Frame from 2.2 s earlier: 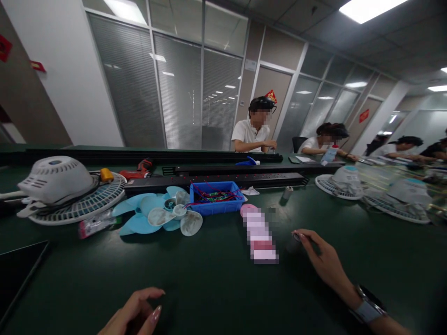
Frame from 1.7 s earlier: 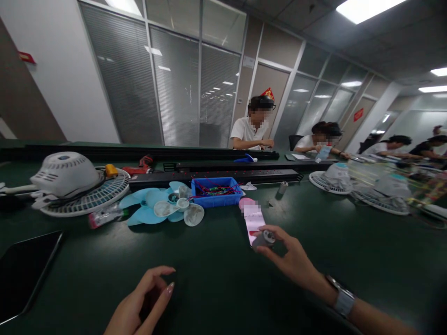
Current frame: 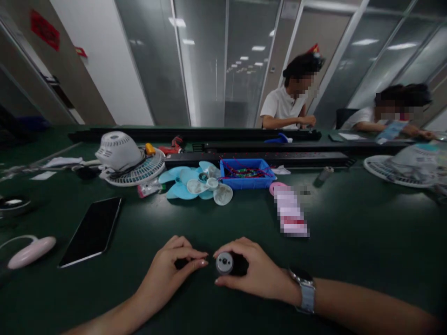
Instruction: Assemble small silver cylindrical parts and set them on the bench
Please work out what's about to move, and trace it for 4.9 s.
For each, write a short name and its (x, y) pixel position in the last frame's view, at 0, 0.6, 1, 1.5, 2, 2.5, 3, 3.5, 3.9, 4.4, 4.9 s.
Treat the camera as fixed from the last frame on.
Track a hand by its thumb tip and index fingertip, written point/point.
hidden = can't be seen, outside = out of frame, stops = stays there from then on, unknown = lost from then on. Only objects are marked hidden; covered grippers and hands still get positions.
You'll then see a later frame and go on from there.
silver metal cylinder: (224, 263) (249, 240) (332, 217) (329, 216) (329, 216) (329, 216) (329, 216) (332, 213) (242, 250) (221, 260) (223, 260)
tiny metal ring: (208, 259) (208, 257) (208, 257) (208, 257) (212, 250) (325, 208) (334, 208) (291, 225) (241, 246) (221, 258) (212, 250)
left hand: (205, 255)/(209, 252) (205, 253)/(208, 239) (201, 245)/(204, 237) (198, 243)/(201, 238) (199, 243)/(201, 238) (198, 244)/(199, 236) (200, 245)/(200, 237) (201, 246)/(201, 237) (204, 255)/(204, 238) (217, 262)/(225, 252) (208, 254)/(213, 247)
right hand: (219, 286)/(217, 255) (249, 253)/(244, 230) (323, 218)/(326, 208) (224, 280)/(214, 245) (218, 255)/(216, 246) (330, 208)/(327, 206) (337, 208)/(334, 208) (325, 214)/(328, 201) (238, 268)/(234, 236) (212, 287)/(216, 253) (216, 290)/(220, 253)

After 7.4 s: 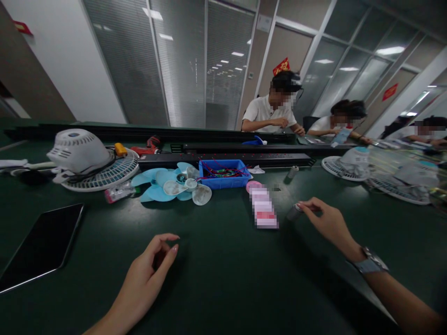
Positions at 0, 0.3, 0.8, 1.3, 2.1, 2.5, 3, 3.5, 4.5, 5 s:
silver metal cylinder: (294, 211) (294, 211) (295, 211) (196, 253) (194, 255) (239, 228) (297, 213) stops
tiny metal ring: (298, 205) (298, 204) (299, 207) (195, 251) (180, 248) (191, 260) (187, 261) (187, 261) (297, 206) (298, 207)
left hand: (178, 246)/(177, 239) (178, 248)/(178, 239) (177, 248)/(178, 240) (186, 262)/(192, 236) (175, 253)/(181, 246) (188, 262)/(192, 257) (181, 252)/(188, 240) (168, 246)/(175, 243) stops
right hand: (301, 206)/(301, 208) (301, 205)/(302, 209) (291, 215)/(298, 209) (193, 269)/(190, 244) (189, 281)/(190, 237) (239, 237)/(237, 218) (295, 216)/(296, 205) (201, 276)/(192, 248) (302, 207)/(299, 206) (302, 208)/(300, 207)

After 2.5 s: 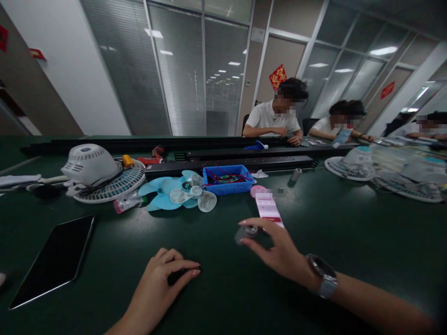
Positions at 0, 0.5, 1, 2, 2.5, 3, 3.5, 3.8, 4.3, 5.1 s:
silver metal cylinder: (247, 234) (303, 216) (301, 217) (301, 217) (301, 217) (304, 215) (215, 254) (207, 256) (208, 257) (295, 207)
tiny metal ring: (200, 268) (196, 268) (196, 268) (303, 210) (304, 210) (308, 212) (216, 252) (207, 253) (207, 248) (196, 265)
left hand: (197, 270)/(200, 264) (189, 259)/(195, 248) (177, 253)/(183, 251) (179, 254)/(186, 252) (180, 254)/(186, 253) (181, 255)/(186, 253) (186, 261)/(190, 249) (199, 269)/(207, 247) (202, 251)/(206, 247) (198, 271)/(200, 253)
right hand: (247, 243)/(244, 223) (301, 219)/(301, 208) (211, 283)/(200, 255) (307, 211)/(305, 209) (308, 211)/(305, 210) (303, 219)/(305, 208) (212, 275)/(208, 248) (204, 274)/(201, 250) (203, 279)/(203, 252) (291, 210)/(292, 201)

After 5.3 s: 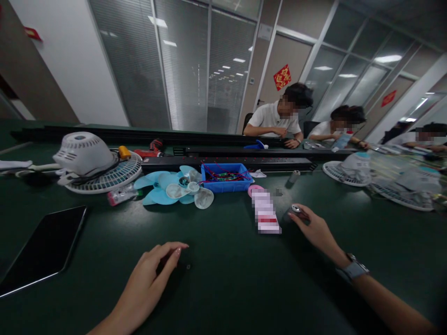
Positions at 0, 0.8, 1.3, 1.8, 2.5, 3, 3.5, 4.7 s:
silver metal cylinder: (293, 213) (291, 214) (291, 214) (291, 214) (293, 212) (252, 227) (200, 258) (277, 207)
tiny metal ring: (188, 266) (188, 266) (271, 206) (295, 206) (297, 208) (257, 223) (200, 255) (192, 261)
left hand: (181, 254)/(187, 247) (171, 250)/(175, 260) (171, 251)/(176, 260) (172, 252)/(176, 259) (173, 251)/(178, 257) (176, 256)/(181, 251) (188, 269)/(198, 250) (190, 265)/(193, 257)
right hand: (291, 214)/(292, 206) (186, 277)/(183, 261) (272, 210)/(269, 206) (298, 208)/(296, 205) (290, 215)/(293, 202) (251, 238)/(249, 216) (196, 277)/(190, 249) (274, 213)/(275, 199)

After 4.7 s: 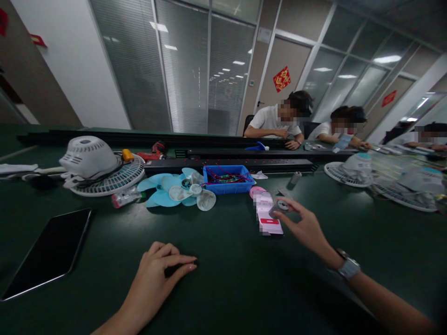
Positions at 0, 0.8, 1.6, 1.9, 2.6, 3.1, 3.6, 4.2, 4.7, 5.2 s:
silver metal cylinder: (279, 208) (300, 214) (300, 214) (300, 214) (300, 214) (250, 238) (204, 262) (204, 262) (277, 217) (305, 218)
tiny metal ring: (196, 262) (193, 265) (302, 207) (302, 206) (303, 207) (254, 232) (206, 260) (193, 247) (196, 258) (191, 262)
left hand: (194, 267)/(196, 259) (179, 248)/(184, 243) (183, 250)/(186, 245) (183, 249)/(186, 245) (185, 251)/(185, 244) (186, 256)/(186, 244) (199, 261)/(203, 239) (189, 254)/(192, 245) (193, 264)/(196, 255) (188, 255)/(191, 245)
right hand: (277, 214)/(277, 200) (211, 275)/(204, 253) (306, 210)/(305, 207) (307, 210)/(305, 207) (303, 210)/(305, 208) (252, 246)/(251, 228) (202, 283)/(201, 246) (201, 286)/(203, 236) (277, 222)/(274, 205) (304, 219)/(307, 203)

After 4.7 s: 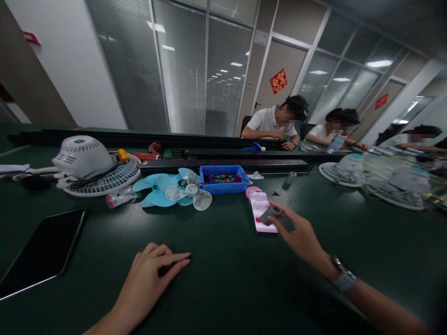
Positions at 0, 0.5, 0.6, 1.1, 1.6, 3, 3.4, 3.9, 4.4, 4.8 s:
silver metal cylinder: (270, 216) (297, 217) (297, 217) (297, 217) (297, 217) (297, 217) (299, 213) (197, 258) (195, 261) (224, 238)
tiny metal ring: (190, 257) (186, 261) (186, 261) (186, 261) (193, 259) (301, 209) (303, 210) (198, 256) (195, 254) (192, 258)
left hand: (187, 263)/(191, 254) (182, 254)/(186, 245) (177, 249)/(182, 241) (170, 247)/(175, 247) (170, 248)/(174, 247) (173, 249)/(176, 246) (174, 249)/(178, 247) (187, 268)/(196, 245) (190, 253)/(196, 255) (188, 260)/(192, 253)
right hand: (271, 221)/(268, 204) (297, 218)/(300, 202) (285, 224)/(284, 207) (185, 282)/(180, 262) (198, 258)/(197, 251) (304, 210)/(303, 208) (294, 214)/(301, 206) (194, 276)/(187, 239) (189, 282)/(185, 241) (226, 249)/(220, 222)

